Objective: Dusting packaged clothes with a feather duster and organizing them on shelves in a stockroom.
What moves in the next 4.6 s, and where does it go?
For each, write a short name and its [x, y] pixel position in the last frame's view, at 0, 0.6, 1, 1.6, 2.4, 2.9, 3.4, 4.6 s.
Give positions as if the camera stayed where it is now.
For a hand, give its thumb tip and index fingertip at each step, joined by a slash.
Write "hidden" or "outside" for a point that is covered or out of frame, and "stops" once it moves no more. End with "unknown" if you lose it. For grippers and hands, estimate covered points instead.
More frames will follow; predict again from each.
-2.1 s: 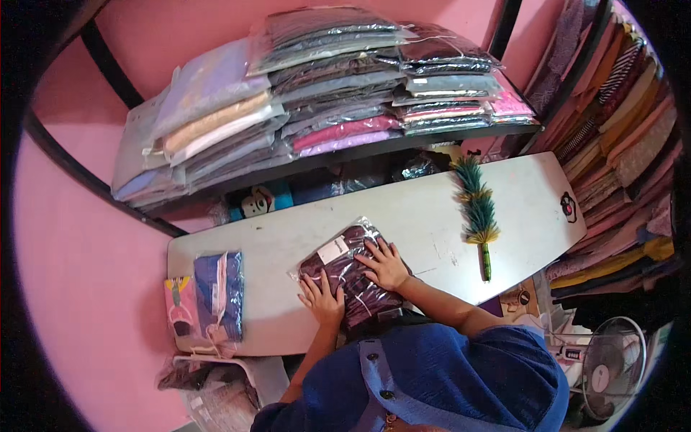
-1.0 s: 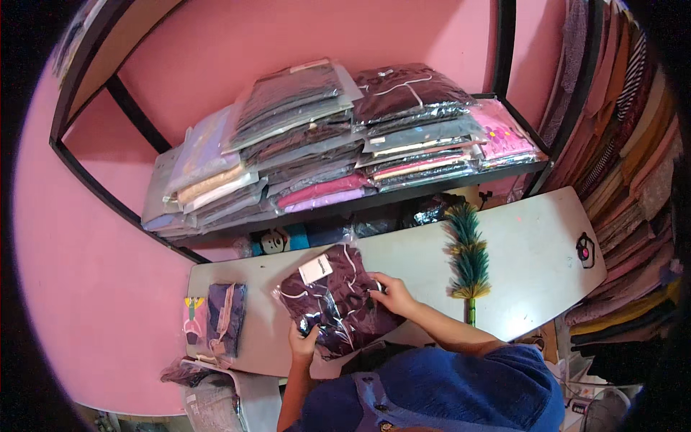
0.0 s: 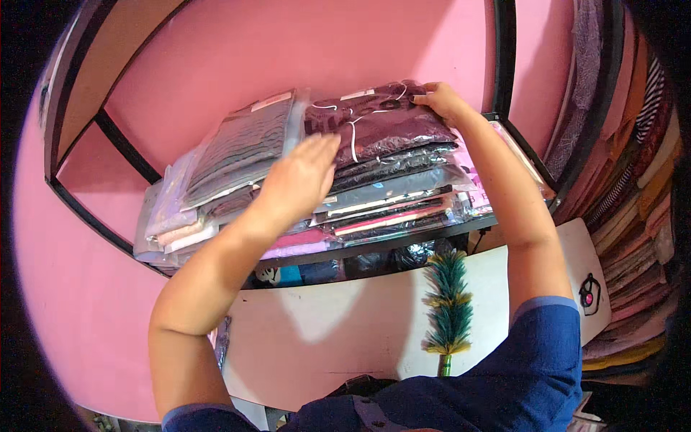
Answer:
pale floral garment in frosted plastic bag: [201, 422] [201, 422] [201, 422] [201, 422] [201, 422] [201, 422] [208, 414] [211, 355]
green and yellow feather duster: [447, 311] [447, 311] [447, 311] [447, 311] [447, 311] [447, 311] [447, 311] [462, 295]
left hand: [327, 167]/[333, 138] [308, 177]/[325, 150] [310, 177]/[323, 150] [304, 366]/[285, 345] [293, 397]/[286, 384] [216, 428]/[207, 421] [194, 430]/[197, 429] [187, 364]/[189, 354]
right hand: [410, 98]/[409, 94] [411, 101]/[409, 98] [416, 102]/[422, 90] [505, 242]/[503, 234] [374, 369]/[375, 345] [357, 367]/[366, 343] [359, 365]/[367, 342] [456, 356]/[467, 344]

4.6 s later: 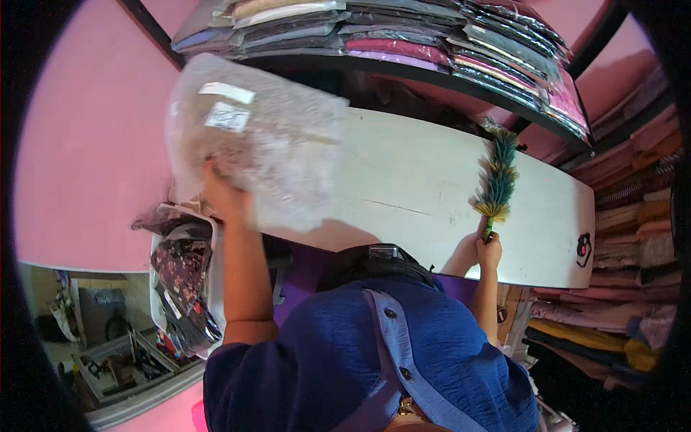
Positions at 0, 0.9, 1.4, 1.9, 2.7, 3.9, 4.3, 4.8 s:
pale floral garment in frosted plastic bag: [259, 140] [337, 163] stops
green and yellow feather duster: [497, 184] [370, 175] [329, 181] [355, 163] [312, 172] [357, 188] [321, 193] [330, 168]
left hand: [208, 159]/[211, 150] [261, 191]/[260, 192] [265, 196]/[260, 190] [275, 200]/[274, 184] [272, 199]/[271, 188] [267, 200]/[268, 187] [259, 196]/[250, 180] [266, 196]/[251, 178]
right hand: [478, 238]/[489, 231] [399, 229]/[401, 209] [371, 229]/[369, 209] [370, 220]/[374, 201] [353, 202]/[355, 184] [391, 243]/[396, 223] [365, 238]/[365, 218] [357, 223]/[358, 202]

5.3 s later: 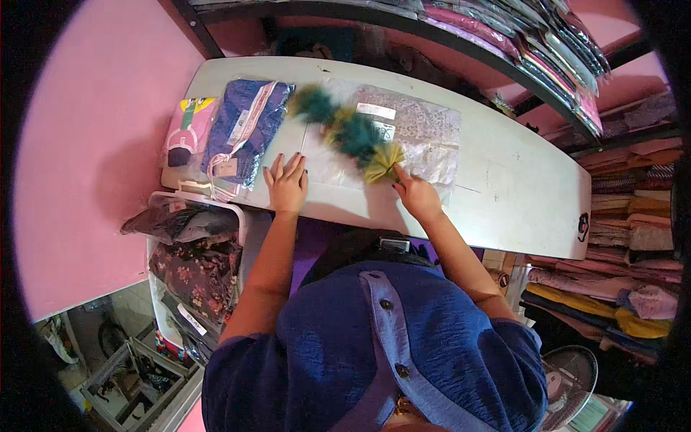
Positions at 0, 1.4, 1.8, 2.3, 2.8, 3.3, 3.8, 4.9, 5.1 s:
green and yellow feather duster: [352, 136] [463, 177] [460, 159] [374, 151] [355, 145] [491, 159] stops
right hand: [398, 183]/[401, 162] [464, 241]/[474, 225] [451, 220]/[463, 203] [414, 210]/[417, 189] [403, 197]/[406, 175] [491, 207]/[504, 198] [454, 136]/[457, 137] [493, 199]/[502, 192] [489, 207]/[496, 202]

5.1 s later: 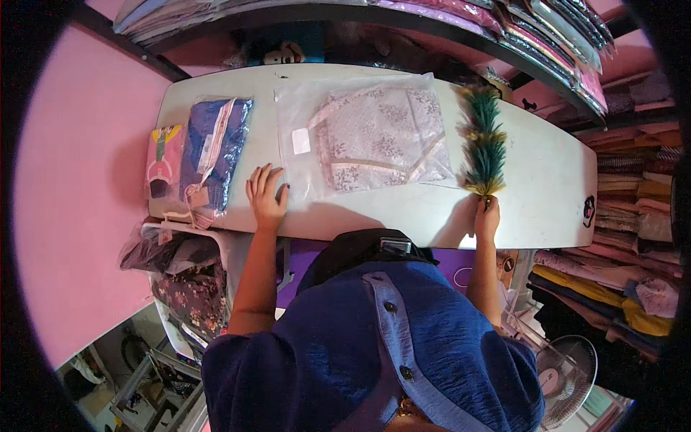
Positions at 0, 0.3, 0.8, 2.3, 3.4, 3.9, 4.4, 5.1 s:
green and yellow feather duster: [483, 148] [415, 130] [339, 148] [379, 114] [387, 139] [392, 139] [418, 127] [346, 124]
right hand: [479, 199]/[487, 193] [420, 206]/[425, 184] [383, 214]/[377, 188] [398, 182]/[396, 155] [428, 204]/[428, 178] [424, 210]/[425, 187] [423, 203]/[427, 177] [388, 184]/[379, 159]

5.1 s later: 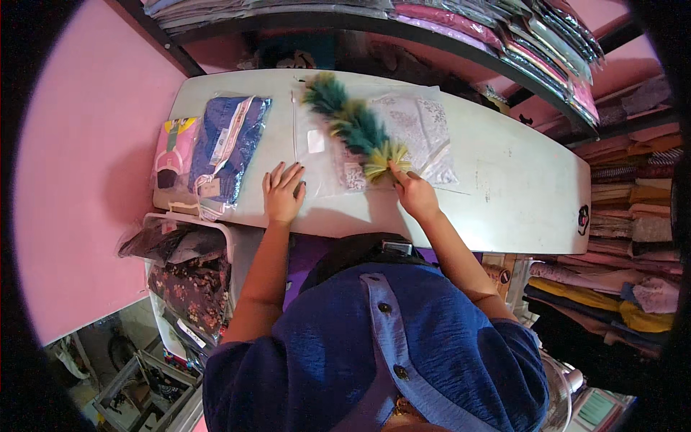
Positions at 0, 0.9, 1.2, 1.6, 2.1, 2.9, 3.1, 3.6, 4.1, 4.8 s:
pale floral garment in frosted plastic bag: [374, 138] [374, 138] [374, 138] [374, 138] [374, 138] [367, 152] [364, 150] [360, 142] [382, 68] [359, 144]
green and yellow feather duster: [358, 130] [343, 171] [444, 147] [449, 145] [487, 158] stops
left hand: [299, 186]/[300, 169] [299, 186]/[300, 171] [298, 185]/[299, 170] [298, 185]/[298, 170] [299, 184]/[299, 168] [304, 185]/[306, 183] [305, 177]/[306, 179] [303, 157]/[302, 156] [279, 119]/[279, 107] [304, 206]/[318, 197]
right hand: [397, 187]/[390, 162] [405, 215]/[396, 192] [438, 213]/[447, 191] [451, 209]/[459, 189] [442, 179]/[445, 164] [413, 151]/[412, 145] [390, 116]/[392, 108] [360, 91]/[363, 85] [465, 85]/[458, 76] [415, 203]/[410, 193]

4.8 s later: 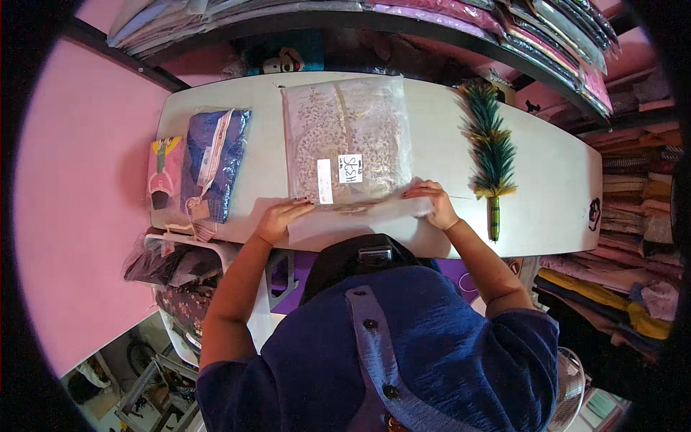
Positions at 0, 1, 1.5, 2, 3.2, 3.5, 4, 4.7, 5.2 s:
pale floral garment in frosted plastic bag: [348, 151] [349, 162] [351, 153] [350, 149] [351, 136] [369, 141] [371, 171] [378, 166] [366, 165]
left hand: [296, 218]/[310, 208] [300, 231]/[313, 219] [300, 214]/[305, 204] [300, 183]/[292, 175] [286, 180]/[289, 166] [266, 93]/[271, 91] [311, 117]/[307, 111] [344, 136]/[334, 109] [320, 135]/[296, 117]
right hand: [414, 208]/[408, 197] [418, 219]/[402, 210] [416, 206]/[412, 201] [411, 187]/[415, 177] [421, 168]/[415, 160] [478, 95]/[471, 104] [427, 117]/[433, 116] [391, 138]/[410, 114] [418, 136]/[436, 120]

